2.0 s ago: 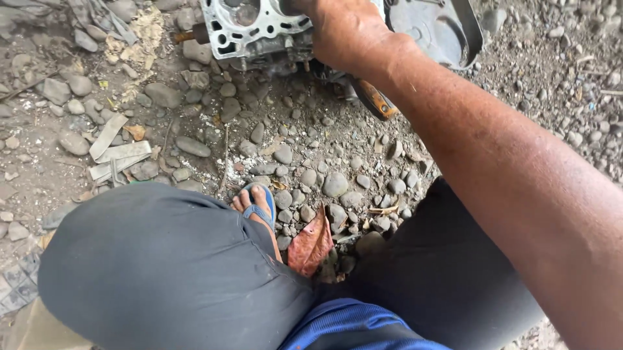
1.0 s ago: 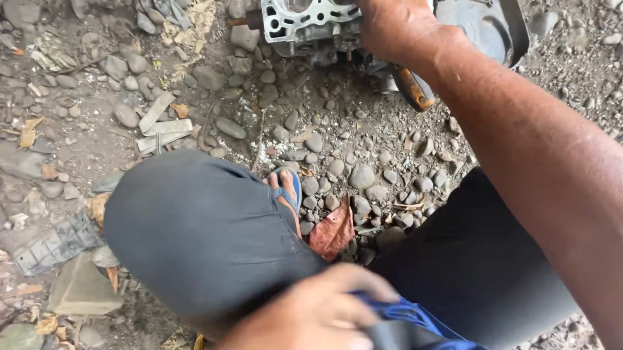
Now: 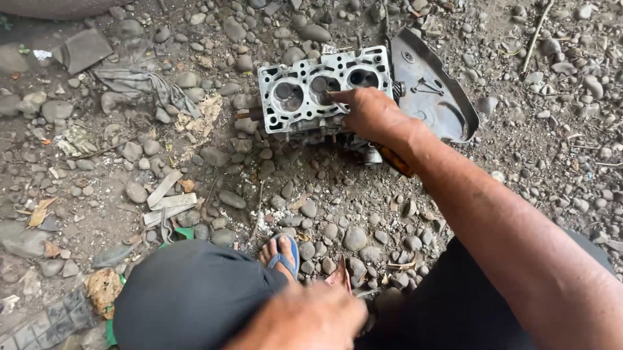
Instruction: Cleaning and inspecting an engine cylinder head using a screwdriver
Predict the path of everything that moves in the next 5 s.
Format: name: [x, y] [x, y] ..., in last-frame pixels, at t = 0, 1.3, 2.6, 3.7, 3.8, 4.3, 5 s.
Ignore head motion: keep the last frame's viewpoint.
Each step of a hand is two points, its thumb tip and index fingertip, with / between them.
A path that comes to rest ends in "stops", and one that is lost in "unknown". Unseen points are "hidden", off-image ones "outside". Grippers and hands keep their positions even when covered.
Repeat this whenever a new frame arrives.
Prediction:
screwdriver with orange and black handle: [384, 152] [356, 152] [335, 158] [333, 169] [340, 169] hidden hidden
left hand: [348, 340]/[356, 314] [309, 69]/[293, 68] [301, 68]/[289, 69] [300, 66]/[291, 66] [301, 64]/[292, 65] [306, 71]/[292, 68] [305, 74]/[291, 70]
right hand: [342, 130]/[326, 105] [322, 124]/[310, 104] [310, 110]/[305, 95] [313, 107]/[305, 94] [311, 111]/[300, 97] [326, 113]/[315, 98] [336, 101]/[324, 92]

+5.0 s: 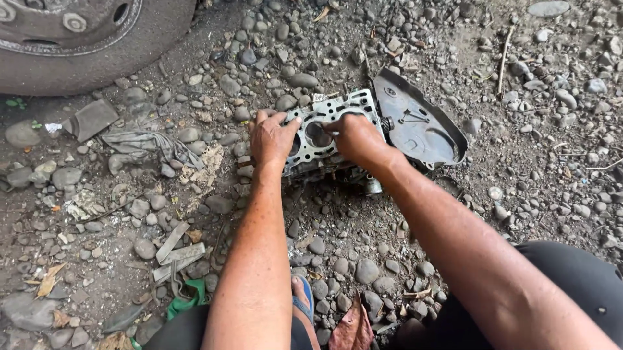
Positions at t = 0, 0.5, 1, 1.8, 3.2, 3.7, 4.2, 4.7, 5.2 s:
screwdriver with orange and black handle: hidden [353, 111] [409, 129] hidden [386, 92] [386, 83] [385, 156] [337, 163] [354, 170]
left hand: [301, 122]/[288, 119] [298, 118]/[291, 118] [301, 120]/[290, 118] [303, 119]/[292, 116] [301, 123]/[293, 117] [299, 126]/[290, 115] [326, 86]/[324, 83] [293, 102]/[296, 105] [311, 127]/[296, 106]
right hand: [334, 143]/[321, 136] [313, 121]/[314, 128] [347, 125]/[346, 127] [321, 146]/[322, 148] [341, 114]/[346, 119] [311, 95]/[310, 91] [342, 111]/[340, 108] [336, 195]/[335, 146] [356, 195]/[351, 177]

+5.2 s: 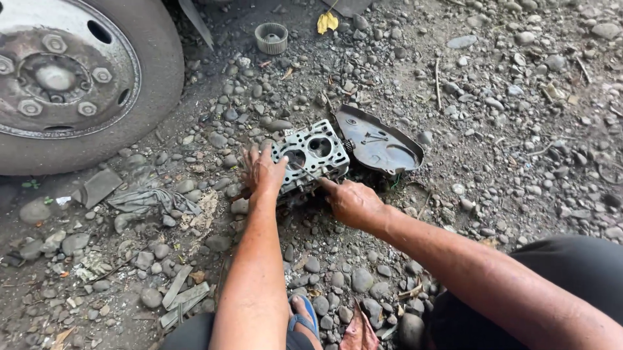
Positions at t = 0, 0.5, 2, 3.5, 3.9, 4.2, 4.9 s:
screwdriver with orange and black handle: [323, 183] [313, 180] [313, 179] [303, 166] [300, 172] [304, 175] [301, 170]
left hand: [285, 157]/[270, 143] [287, 159]/[267, 145] [279, 157]/[270, 143] [282, 153]/[270, 145] [269, 153]/[271, 142] [267, 158]/[269, 147] [265, 156]/[270, 145]
right hand: [328, 203]/[322, 189] [328, 205]/[316, 185] [326, 204]/[315, 187] [314, 184]/[303, 173] [314, 196]/[301, 175] [321, 197]/[305, 180] [314, 195]/[300, 174]

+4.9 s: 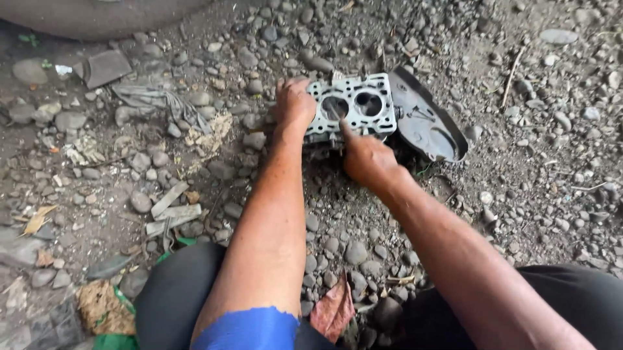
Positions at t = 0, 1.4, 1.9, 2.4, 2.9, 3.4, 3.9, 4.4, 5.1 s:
left hand: [304, 93]/[312, 81] [303, 91]/[308, 83] [305, 91]/[311, 81] [303, 92]/[312, 82] [312, 98]/[311, 81] [311, 100]/[310, 83] [329, 101]/[311, 79] stops

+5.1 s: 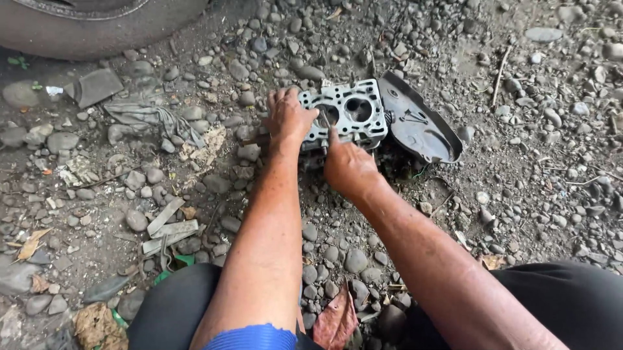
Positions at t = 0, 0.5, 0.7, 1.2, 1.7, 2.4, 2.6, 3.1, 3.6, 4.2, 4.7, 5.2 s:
screwdriver with orange and black handle: [331, 127] [332, 130] [330, 124] [333, 131] [331, 124] [335, 125] [335, 126] [336, 125] [335, 126] [336, 132] [334, 133] [346, 122]
left hand: [317, 110]/[298, 91] [313, 114]/[296, 92] [312, 110]/[296, 90] [316, 110]/[296, 91] [304, 103]/[298, 86] [296, 105]/[298, 90] stops
right hand: [339, 161]/[335, 132] [339, 166]/[335, 133] [334, 160]/[333, 128] [344, 173]/[337, 136] [333, 162]/[331, 126] [342, 158]/[334, 130] [344, 158]/[335, 128] [348, 158]/[338, 128] [341, 162]/[337, 130] [339, 169]/[338, 138] [338, 165]/[336, 136] [379, 140]/[354, 125]

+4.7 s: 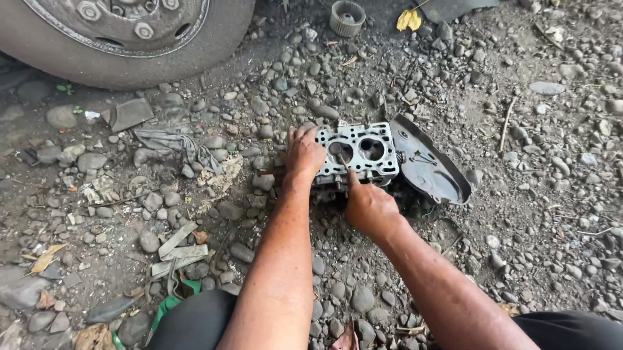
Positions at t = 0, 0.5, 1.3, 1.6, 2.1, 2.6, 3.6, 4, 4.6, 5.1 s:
screwdriver with orange and black handle: [349, 172] [362, 163] [358, 159] [361, 160] [356, 159] [347, 166] [355, 161] [371, 181] [358, 162] [369, 183]
right hand: [352, 203]/[351, 175] [392, 182]/[369, 166] [386, 175]/[386, 181] [396, 173]/[362, 162] [388, 174]/[357, 160] [358, 195]/[348, 169] [380, 173]/[377, 177] [364, 196]/[354, 175] [369, 189]/[358, 169] [361, 174]/[356, 175]

